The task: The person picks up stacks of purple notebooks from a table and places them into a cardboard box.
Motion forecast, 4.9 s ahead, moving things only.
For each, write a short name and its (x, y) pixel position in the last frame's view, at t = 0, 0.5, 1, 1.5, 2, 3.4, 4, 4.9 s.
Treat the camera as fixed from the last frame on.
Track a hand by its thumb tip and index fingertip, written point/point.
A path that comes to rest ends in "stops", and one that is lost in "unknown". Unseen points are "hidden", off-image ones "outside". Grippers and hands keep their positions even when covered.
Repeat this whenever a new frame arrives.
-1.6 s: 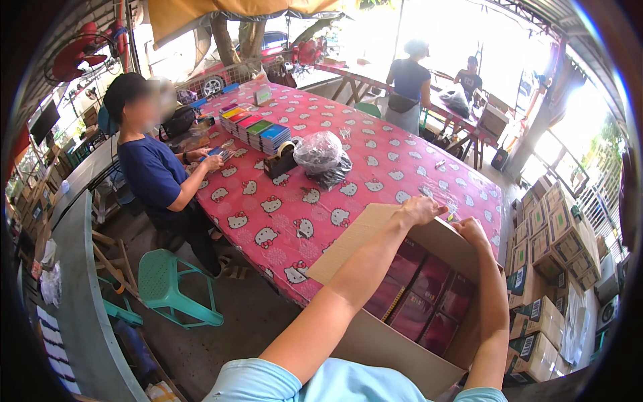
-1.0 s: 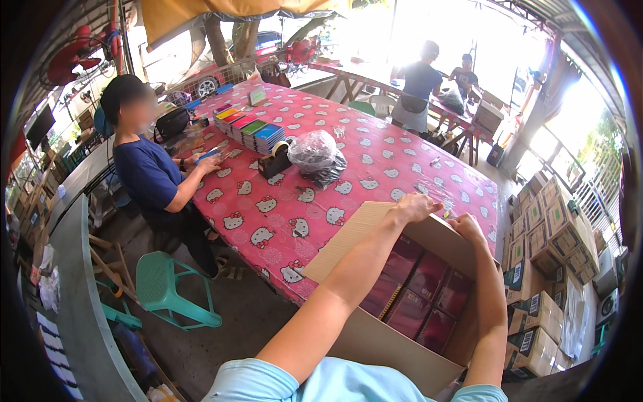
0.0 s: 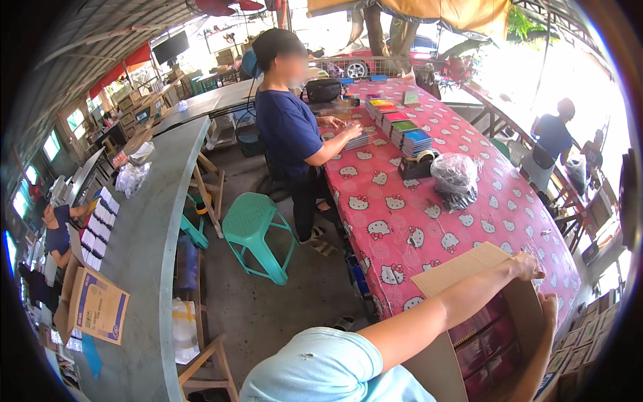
open cardboard box of purple notebooks: (482, 337) (483, 338) (481, 340) (480, 338) (481, 339) (465, 341) (469, 347) (471, 350)
left hand: (544, 276)/(533, 275) (545, 279)/(534, 274) (545, 278)/(536, 276) (545, 275)/(533, 275) (545, 275)/(541, 259) (558, 251)/(552, 206) (539, 286)/(524, 282) (519, 295)/(522, 279)

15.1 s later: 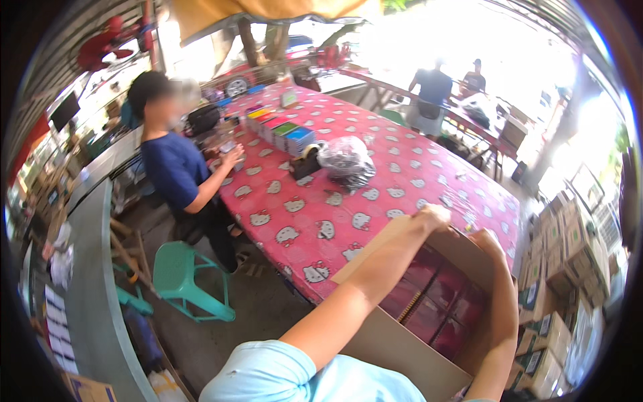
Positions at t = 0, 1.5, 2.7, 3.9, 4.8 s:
left hand: (456, 238)/(441, 225) (463, 383)/(479, 366) (474, 397)/(471, 387) (522, 281)/(514, 288) (524, 212)/(524, 216)
right hand: (469, 239)/(472, 242) (481, 356)/(494, 337) outside (539, 313)/(537, 316) (548, 246)/(547, 250)

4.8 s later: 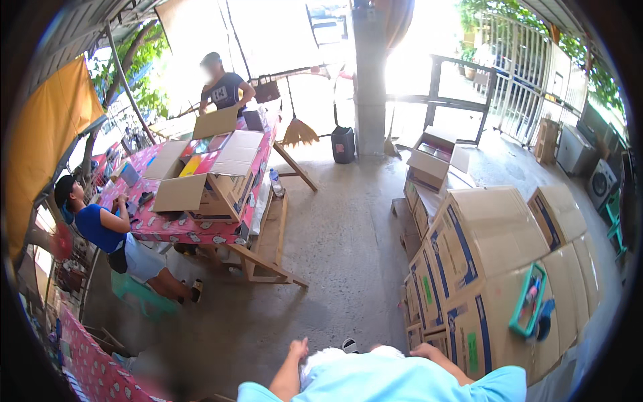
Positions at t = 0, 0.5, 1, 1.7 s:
left hand: (311, 338)/(310, 350) (332, 242)/(328, 240) (302, 189)/(302, 194) (249, 132)/(253, 133)
right hand: (410, 353)/(414, 351) (408, 287)/(410, 289) (346, 151)/(348, 153) (270, 102)/(269, 106)

